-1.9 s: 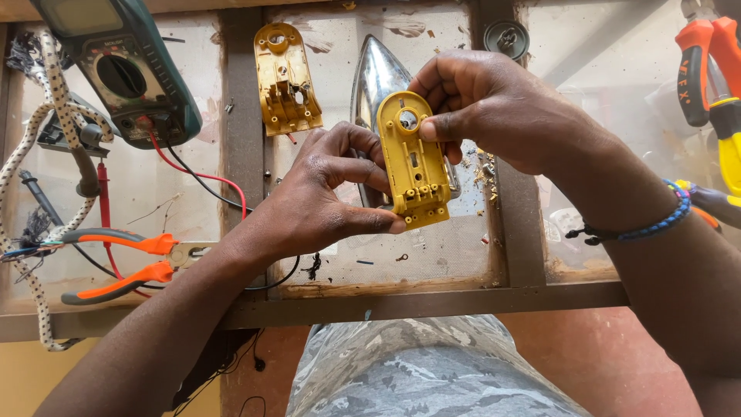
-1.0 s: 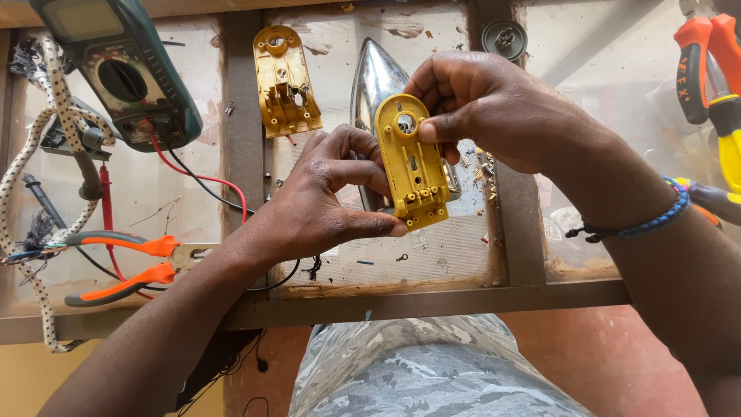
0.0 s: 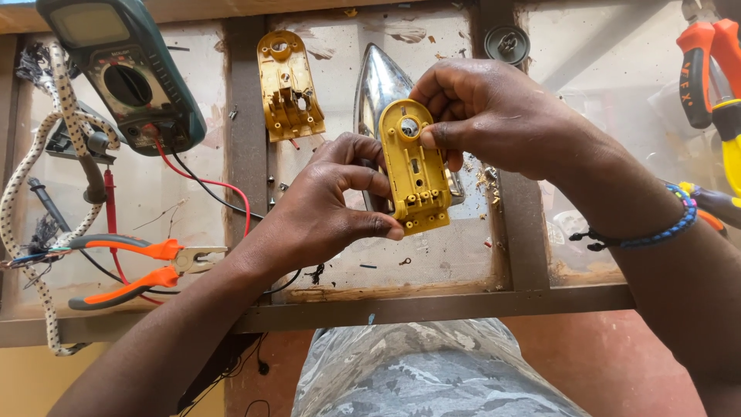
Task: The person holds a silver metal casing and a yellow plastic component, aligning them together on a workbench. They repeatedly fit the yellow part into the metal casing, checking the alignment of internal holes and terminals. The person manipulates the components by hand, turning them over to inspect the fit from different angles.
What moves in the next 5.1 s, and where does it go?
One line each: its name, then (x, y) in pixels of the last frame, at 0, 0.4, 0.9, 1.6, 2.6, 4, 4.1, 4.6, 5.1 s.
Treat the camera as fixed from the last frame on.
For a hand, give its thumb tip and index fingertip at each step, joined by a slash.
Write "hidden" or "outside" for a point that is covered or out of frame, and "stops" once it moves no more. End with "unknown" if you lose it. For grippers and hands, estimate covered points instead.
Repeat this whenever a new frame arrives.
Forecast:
left hand: (404, 238)/(398, 206) (398, 232)/(363, 188) (413, 232)/(404, 138) (403, 237)/(403, 152) (402, 240)/(386, 122) (398, 239)/(388, 122) (402, 242)/(390, 123) (403, 241)/(398, 113) (399, 236)/(415, 139)
right hand: (420, 138)/(411, 121) (417, 139)/(408, 120) (422, 135)/(418, 121) (429, 148)/(417, 119) (437, 177)/(433, 131) (442, 187)/(417, 130) (441, 190)/(410, 185) (433, 203)/(403, 208) (403, 214)/(406, 205)

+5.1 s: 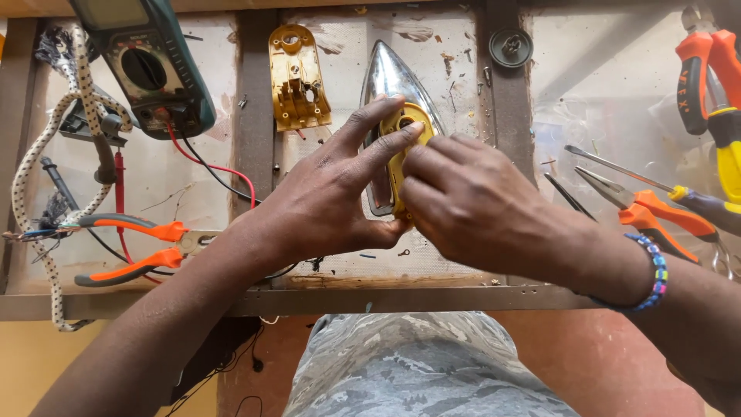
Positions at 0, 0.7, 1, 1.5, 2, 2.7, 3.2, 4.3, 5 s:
yellow plastic component: (405, 153) (409, 151) (408, 160) (418, 168) (418, 161) stops
left hand: (400, 224)/(419, 129) (399, 219)/(425, 130) (400, 221)/(429, 128) (408, 227)/(425, 122) (415, 224)/(395, 99) (411, 227)/(392, 106) (406, 225)/(398, 103) stops
right hand: (404, 202)/(408, 193) (411, 187)/(415, 202) (408, 180)/(415, 185) (430, 149)/(429, 125) (430, 138)/(425, 121) (432, 141)/(429, 131) (437, 152)/(428, 134) (436, 152)/(415, 138) (433, 155)/(409, 144)

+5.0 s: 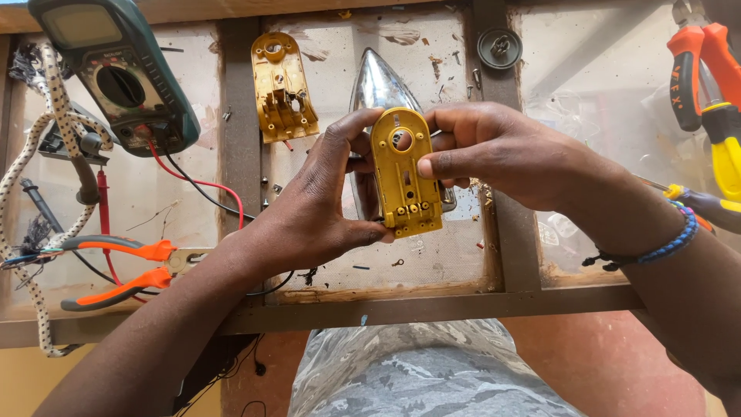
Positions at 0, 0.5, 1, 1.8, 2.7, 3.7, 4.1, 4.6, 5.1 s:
left hand: (394, 239)/(382, 117) (392, 240)/(380, 116) (393, 241)/(378, 118) (395, 243)/(377, 115) (399, 233)/(389, 149) (392, 214)/(403, 182) (399, 213)/(411, 198) (414, 197)/(417, 179) (413, 198)/(415, 178)
right hand: (421, 167)/(396, 154) (418, 170)/(410, 150) (419, 168)/(403, 156) (418, 169)/(416, 161) (420, 167)/(414, 160) (430, 162)/(409, 118) stops

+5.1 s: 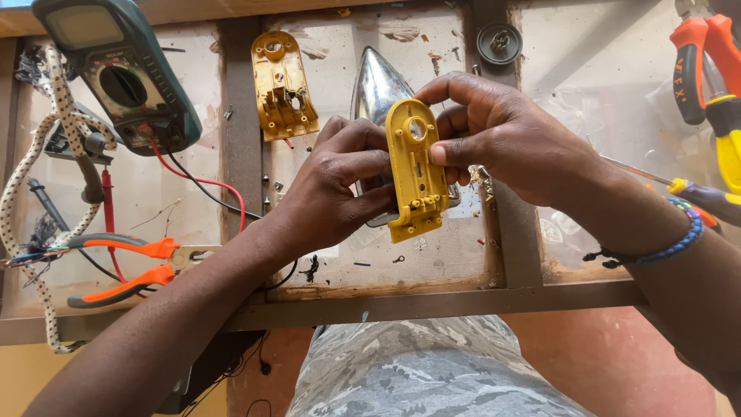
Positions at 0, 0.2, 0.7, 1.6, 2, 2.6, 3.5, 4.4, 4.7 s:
left hand: (412, 194)/(414, 174) (411, 191)/(408, 175) (404, 190)/(411, 178) (399, 193)/(411, 191) (394, 184)/(401, 159) (385, 186)/(389, 126) (390, 236)/(388, 128) (391, 238)/(384, 211) (395, 245)/(378, 205)

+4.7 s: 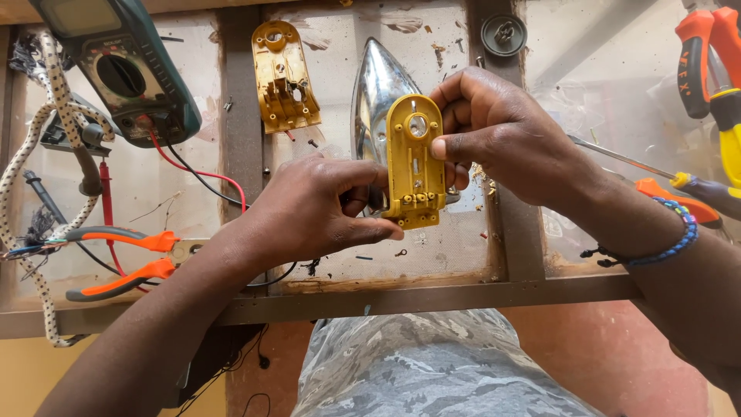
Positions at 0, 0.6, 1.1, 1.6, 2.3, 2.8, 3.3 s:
left hand: (400, 238)/(382, 198) (400, 241)/(372, 201) (405, 240)/(365, 205) (407, 239)/(356, 219) (402, 239)/(385, 209) (406, 239)/(364, 218) (401, 236)/(381, 202)
right hand: (433, 150)/(429, 119) (437, 153)/(432, 123) (428, 138)/(425, 119) (426, 137)/(424, 124) (428, 137)/(424, 123) (425, 139)/(426, 122) (421, 140)/(422, 123)

